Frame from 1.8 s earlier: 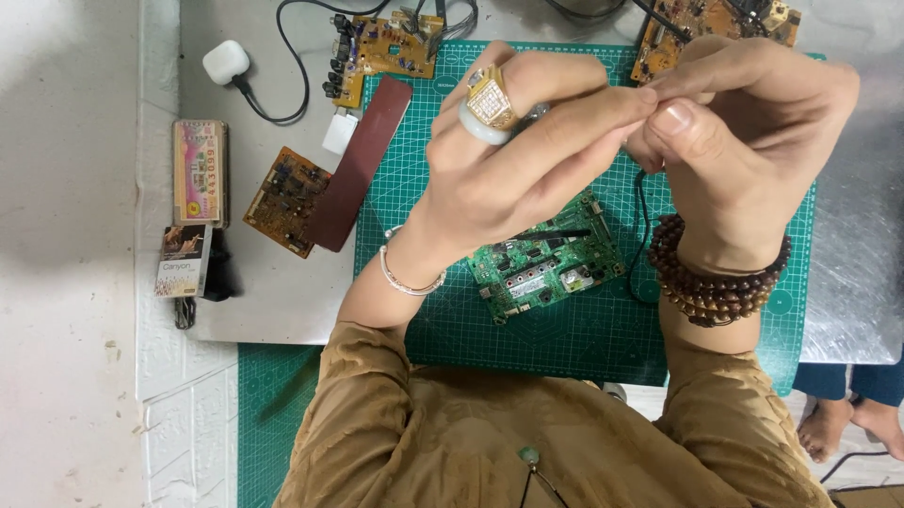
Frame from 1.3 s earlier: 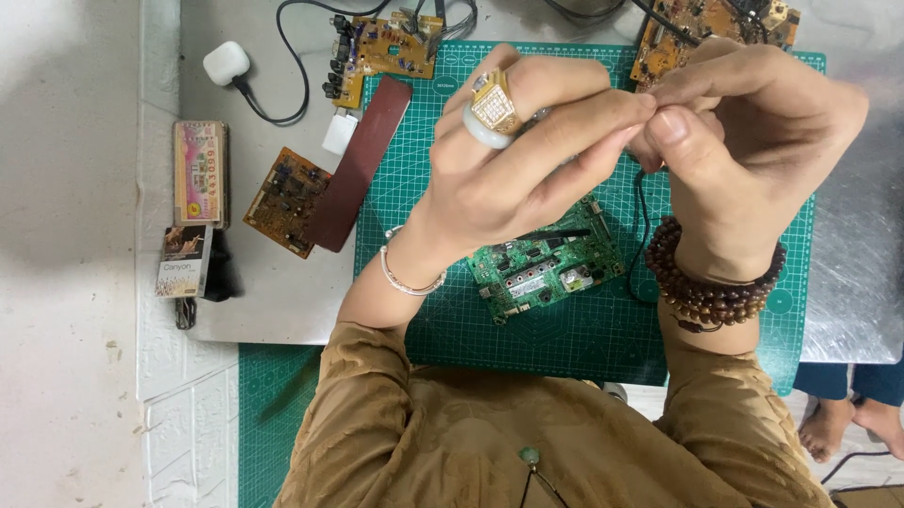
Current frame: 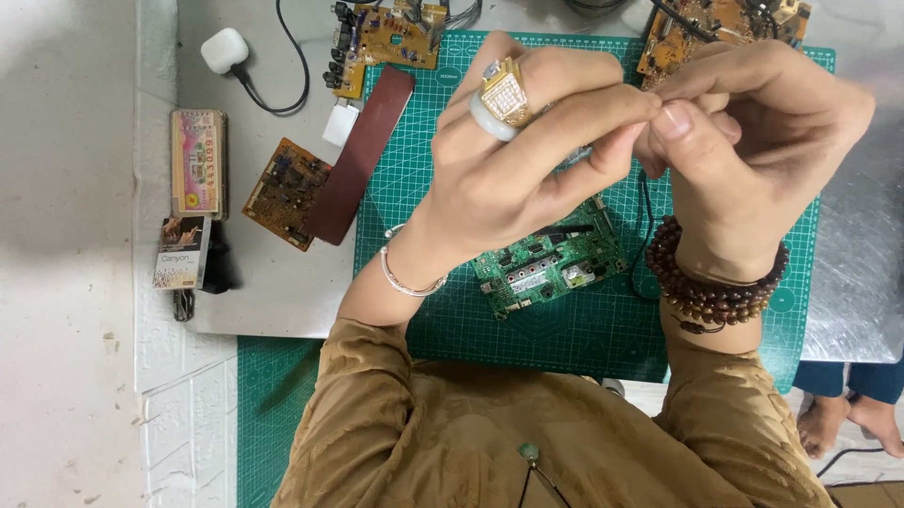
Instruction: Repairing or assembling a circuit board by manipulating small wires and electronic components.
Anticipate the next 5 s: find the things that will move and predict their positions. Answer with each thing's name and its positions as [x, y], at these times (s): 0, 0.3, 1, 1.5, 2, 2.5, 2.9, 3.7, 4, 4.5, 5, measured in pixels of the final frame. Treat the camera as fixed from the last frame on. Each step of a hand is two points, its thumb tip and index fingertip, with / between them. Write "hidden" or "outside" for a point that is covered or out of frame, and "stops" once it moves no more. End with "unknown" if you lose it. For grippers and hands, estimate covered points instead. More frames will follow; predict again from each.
tiny dark electronic component: hidden hidden hidden hidden hidden [649, 95] [648, 99] [666, 129] [671, 138] [656, 154] hidden
left hand: [636, 111]/[642, 99] [638, 102]/[648, 87] [640, 117]/[647, 96] [622, 95]/[637, 101] [614, 94]/[620, 98] [627, 101]/[633, 85] [632, 99]/[629, 88] [635, 151]/[650, 124] [650, 180]/[649, 144] [625, 154]/[640, 138] [619, 145]/[622, 138]
right hand: [660, 103]/[664, 99] [665, 93]/[664, 98] [665, 98]/[677, 94] [664, 96]/[673, 100] [642, 97]/[647, 98] [658, 90]/[653, 93] [663, 94]/[648, 97] [667, 123]/[661, 114] [676, 132]/[666, 121] [656, 153]/[652, 140] [630, 140]/[635, 139]

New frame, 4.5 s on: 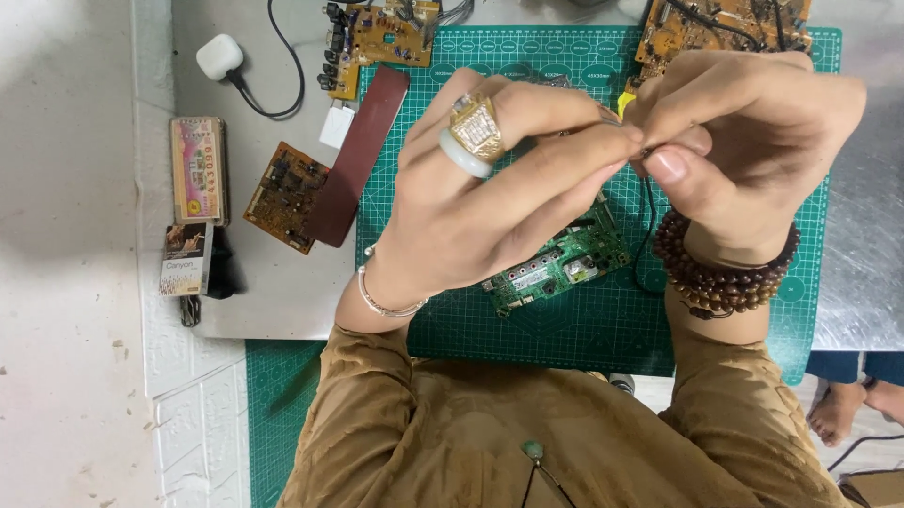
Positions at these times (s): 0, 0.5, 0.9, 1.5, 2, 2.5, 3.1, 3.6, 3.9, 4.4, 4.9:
tiny dark electronic component: [644, 152] hidden hidden hidden [649, 134] hidden hidden hidden hidden hidden hidden
left hand: [610, 155]/[624, 138] [604, 145]/[605, 138] [605, 143]/[600, 126] [595, 143]/[592, 126] [599, 148]/[596, 127] [624, 124]/[632, 101] [604, 111]/[640, 103] [613, 127]/[625, 108] [614, 132]/[618, 111] [615, 143]/[616, 120] [616, 153]/[604, 137]
right hand: [646, 150]/[642, 137] [618, 138]/[625, 136] [620, 126]/[625, 132] [606, 146]/[603, 132] [641, 127]/[638, 114] [647, 117]/[645, 114] [646, 110]/[647, 113] [641, 125]/[633, 111] [633, 130]/[642, 104] [631, 134]/[649, 108] [621, 146]/[637, 130]

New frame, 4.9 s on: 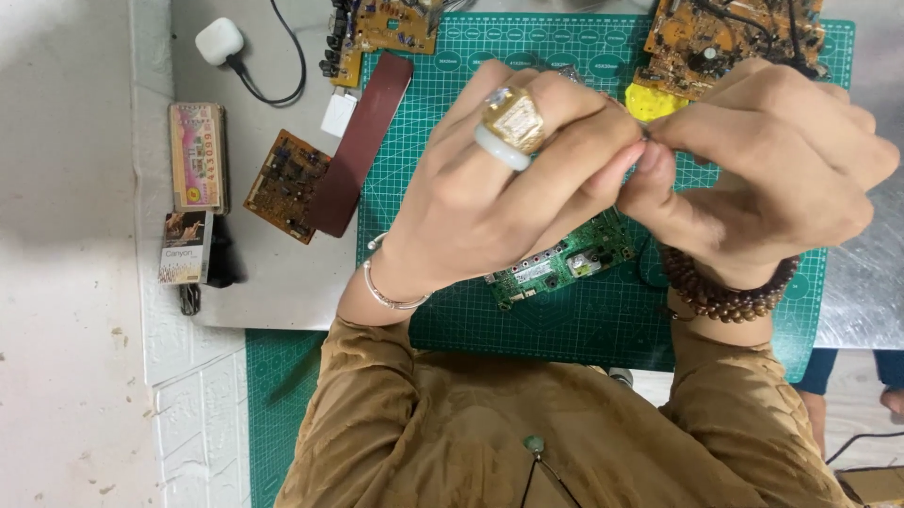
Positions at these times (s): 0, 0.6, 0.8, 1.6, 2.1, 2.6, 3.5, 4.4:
left hand: [633, 145]/[621, 129] [610, 141]/[609, 137] [612, 128]/[609, 126] [582, 210]/[560, 161] [645, 158]/[648, 126] [646, 180]/[674, 150] [652, 197]/[672, 181] [657, 171]/[667, 161]
right hand: [636, 138]/[652, 123] [655, 135]/[675, 133] [667, 117]/[685, 126] [714, 65]/[694, 85] [660, 145]/[673, 130] [661, 160]/[676, 156] [667, 197]/[659, 149] [654, 173]/[688, 128]

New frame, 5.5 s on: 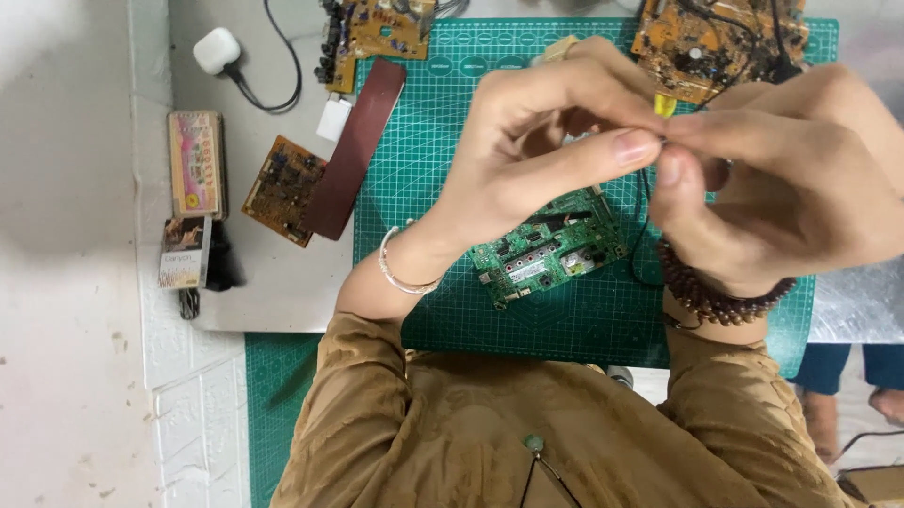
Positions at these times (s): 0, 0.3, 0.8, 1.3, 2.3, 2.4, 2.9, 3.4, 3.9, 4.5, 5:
tiny dark electronic component: [662, 140] hidden hidden hidden [638, 147] [634, 147] [636, 151] [642, 149] [619, 100] [612, 117] [604, 128]
left hand: [644, 147]/[656, 136] [639, 130]/[660, 118] [631, 131]/[651, 116] [631, 134]/[639, 134] [629, 148]/[635, 137] [626, 145]/[633, 137] [626, 149]/[631, 141] [628, 149]/[634, 142] [604, 98]/[614, 93] [602, 115]/[609, 104] [599, 126]/[598, 113]
right hand: [658, 167]/[665, 113] [678, 128]/[684, 105] [670, 128]/[681, 102] [654, 136]/[668, 109] [635, 135]/[645, 109] [632, 136]/[644, 110] [634, 142]/[647, 111] [642, 153]/[643, 109] [619, 143]/[611, 120] [588, 147]/[587, 144] [630, 135]/[617, 111]

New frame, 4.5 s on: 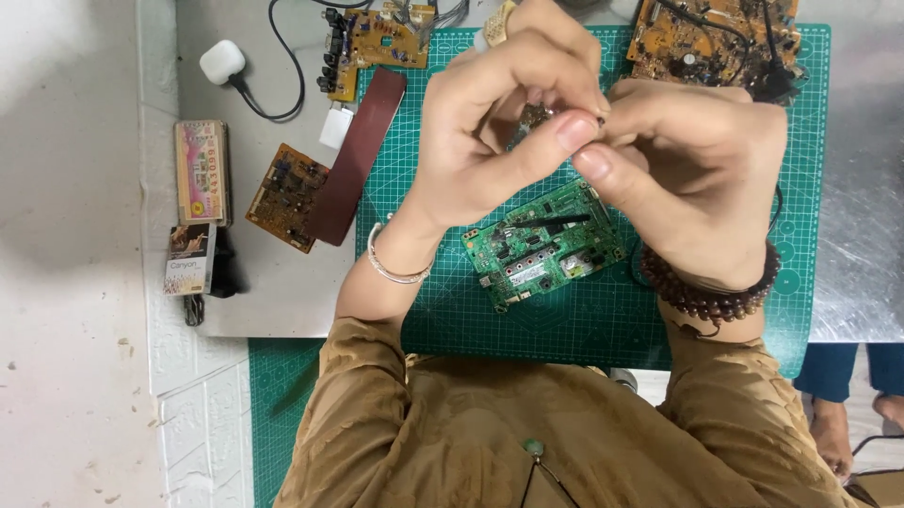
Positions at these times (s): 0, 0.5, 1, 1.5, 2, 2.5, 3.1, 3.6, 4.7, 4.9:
tiny dark electronic component: [600, 121] [592, 132] [591, 126] [589, 123] [588, 121] [593, 106] [601, 103] [616, 90] hidden hidden
left hand: [588, 119]/[596, 109] [586, 130]/[586, 118] [585, 126]/[591, 107] [577, 126]/[569, 115] [583, 121]/[581, 108] [583, 111]/[586, 102] [589, 100]/[587, 94] [598, 92]/[606, 82] [598, 81]/[600, 72] [601, 80]/[597, 73]
right hand: [578, 150]/[578, 148] [618, 138]/[606, 116] [613, 133]/[611, 116] [598, 142]/[599, 122] [576, 130]/[572, 132] [581, 133]/[572, 135] [611, 125]/[595, 120] [622, 92]/[620, 84] [624, 89]/[624, 77] [617, 90]/[626, 93]

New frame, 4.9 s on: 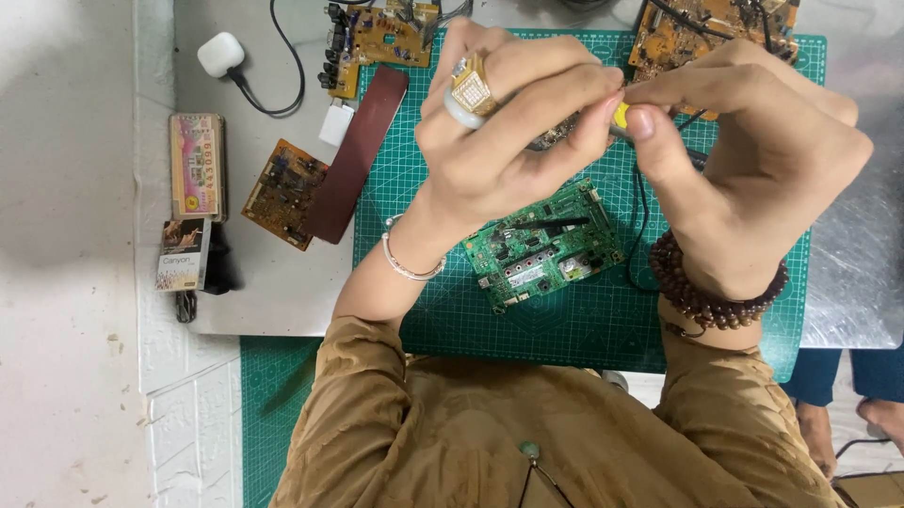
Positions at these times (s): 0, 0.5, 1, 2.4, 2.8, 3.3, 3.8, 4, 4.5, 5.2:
left hand: [614, 86]/[610, 79] [618, 120]/[620, 104] [627, 131]/[631, 119] [613, 125]/[620, 117] [624, 133]/[624, 107] [611, 111]/[614, 96] [616, 117]/[618, 102] [613, 116]/[615, 97] [617, 126]/[615, 107] [614, 127]/[603, 117]
right hand: [629, 97]/[636, 100] [630, 102]/[648, 121] [643, 121]/[649, 119] [629, 125]/[634, 125] [631, 111]/[642, 109] [622, 125]/[627, 110] [640, 117]/[643, 111] [634, 123]/[639, 113] [630, 131]/[630, 119] [631, 130]/[629, 131]

